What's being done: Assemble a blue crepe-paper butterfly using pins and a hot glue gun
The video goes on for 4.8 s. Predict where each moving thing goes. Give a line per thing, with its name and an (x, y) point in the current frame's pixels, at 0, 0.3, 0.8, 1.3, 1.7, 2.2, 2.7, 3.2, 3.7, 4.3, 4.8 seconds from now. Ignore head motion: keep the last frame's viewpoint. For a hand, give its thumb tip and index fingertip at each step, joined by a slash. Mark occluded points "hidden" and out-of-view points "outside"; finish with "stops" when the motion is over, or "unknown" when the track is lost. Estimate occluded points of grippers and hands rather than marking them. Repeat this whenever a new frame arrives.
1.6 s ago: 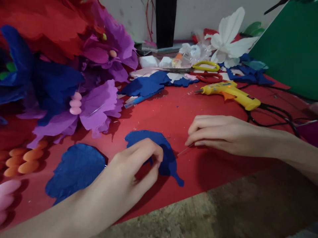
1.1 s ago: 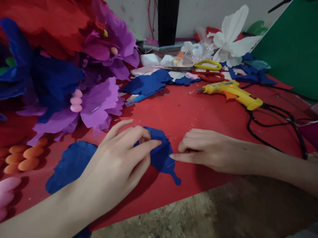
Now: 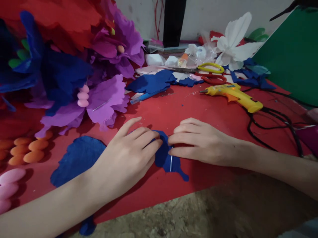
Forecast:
thin metal wire pin: (171, 157) (167, 151) (168, 152) (168, 151) (168, 150) (172, 149) (172, 149) (172, 147) (174, 147) stops
left hand: (157, 144)/(160, 147) (156, 143)/(158, 146) (155, 144)/(158, 147) (155, 144)/(158, 146) (155, 145)/(158, 147) (156, 144)/(158, 147) (156, 145)/(158, 146) (156, 147)/(168, 147) (179, 158)/(171, 127) (175, 159)/(172, 131) (176, 161)/(173, 134)
right hand: (176, 149)/(169, 152) (173, 146)/(173, 134) (161, 173)/(167, 136) (163, 169)/(169, 138) (163, 166)/(170, 140) (173, 166)/(165, 136) (176, 165)/(167, 133) (195, 163)/(180, 159) (194, 163)/(179, 159) (194, 162)/(178, 159) (197, 160)/(187, 164)

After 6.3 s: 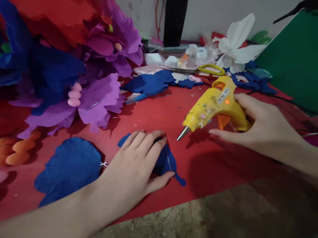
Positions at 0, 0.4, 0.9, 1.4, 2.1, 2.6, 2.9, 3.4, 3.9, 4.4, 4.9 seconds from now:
yellow hot glue gun: (216, 106) (210, 119) (208, 123) (209, 118) (207, 112) (209, 125) (207, 119) (207, 115) (209, 118) (209, 124) (210, 115)
left hand: (170, 168)/(165, 143) (172, 169)/(166, 141) (173, 170)/(166, 142) (174, 170)/(166, 143) (172, 168)/(167, 132) stops
right hand: (210, 133)/(230, 116) (210, 133)/(220, 128) (214, 134)/(219, 132) (212, 129)/(215, 125) (206, 124)/(212, 117) (205, 141)/(214, 128) (202, 137)/(216, 126) (200, 132)/(215, 124) (202, 136)/(217, 124) (204, 141)/(217, 128) (201, 135)/(215, 125)

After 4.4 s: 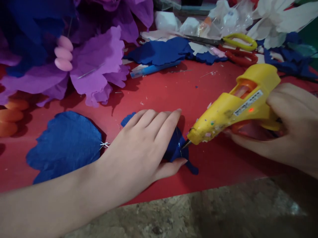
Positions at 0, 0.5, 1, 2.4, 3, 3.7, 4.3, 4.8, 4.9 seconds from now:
blue crepe-paper wing: (173, 145) (173, 146) (174, 145) (173, 145) (168, 144) (156, 137) stops
thin metal wire pin: (179, 143) (180, 143) (180, 143) (179, 142) (175, 141) (171, 137) hidden hidden hidden
yellow hot glue gun: (239, 104) (243, 93) (243, 90) (240, 90) (255, 78) (259, 73) (261, 79) stops
right hand: (227, 127)/(243, 113) (223, 119)/(241, 109) (226, 119)/(241, 109) (221, 117)/(242, 105) (230, 108)/(252, 87) (253, 81)/(268, 69) (227, 110)/(223, 105) (208, 155)/(188, 142) (199, 167)/(179, 148)

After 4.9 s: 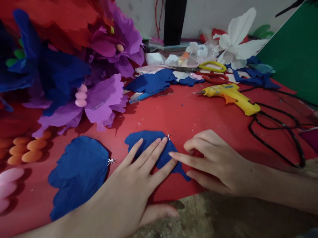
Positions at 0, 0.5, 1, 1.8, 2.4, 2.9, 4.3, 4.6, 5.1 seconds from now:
blue crepe-paper wing: (154, 149) (155, 148) (155, 148) (154, 147) (159, 149) (165, 134) (180, 152) (184, 144) (185, 141)
left hand: (182, 216)/(176, 159) (181, 219)/(178, 164) (181, 219)/(181, 163) (180, 234)/(187, 171) (148, 143)/(151, 128) (164, 135)/(155, 142) (168, 143)/(172, 147) (167, 141)/(168, 142) (166, 134)/(169, 143)
right hand: (186, 172)/(172, 158) (180, 170)/(167, 149) (182, 169)/(169, 152) (185, 174)/(175, 169) (188, 166)/(186, 166) (182, 142)/(179, 139) (178, 122)/(185, 140) (185, 113)/(188, 129) (176, 125)/(186, 133)

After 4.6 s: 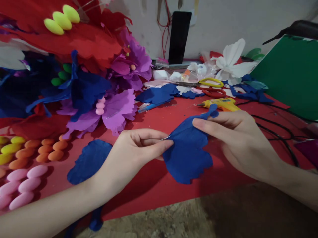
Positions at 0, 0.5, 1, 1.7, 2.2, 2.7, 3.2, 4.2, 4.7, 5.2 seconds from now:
blue crepe-paper wing: (186, 151) (188, 148) (186, 151) (180, 152) (180, 151) (182, 151) (180, 156) stops
left hand: (173, 145)/(174, 145) (173, 139)/(175, 146) (172, 141)/(175, 139) (169, 140)/(173, 145) (166, 138)/(171, 143) (165, 139)/(168, 146) (162, 144)/(168, 147) (166, 139)/(168, 143) (167, 135)/(166, 147) (144, 112)/(141, 136)
right hand: (187, 122)/(190, 135) (181, 131)/(188, 138) (179, 135)/(187, 143) (178, 134)/(183, 149) (177, 133)/(184, 147) (179, 132)/(196, 147) (177, 137)/(189, 152) (177, 137)/(188, 150) (177, 135)/(192, 149) (178, 138)/(195, 144)

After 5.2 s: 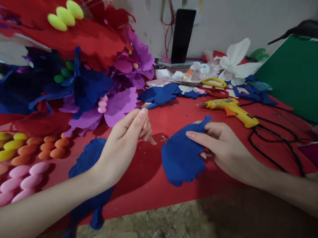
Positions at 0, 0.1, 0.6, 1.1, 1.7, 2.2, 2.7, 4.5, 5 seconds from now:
blue crepe-paper wing: (182, 155) (179, 155) (164, 145) (102, 175) (147, 151) (170, 146) (172, 148) (181, 134) (181, 134)
blue crepe-paper wing: (88, 162) (88, 162) (88, 162) (88, 162) (88, 162) (91, 175) (94, 186) (155, 174) (155, 174)
blue crepe-paper wing: hidden hidden hidden hidden hidden hidden hidden (102, 188) (132, 162)
left hand: (147, 111)/(144, 135) (150, 110)/(143, 135) (132, 81)/(121, 96) (131, 93)/(134, 106) (151, 143)/(137, 151) unknown
right hand: (181, 138)/(198, 145) (179, 138)/(188, 143) (174, 138)/(175, 132) (126, 168)/(114, 167) (161, 150)/(161, 145) (176, 150)/(178, 145) (180, 143)/(178, 140) (189, 141)/(196, 132) (190, 134)/(191, 131)

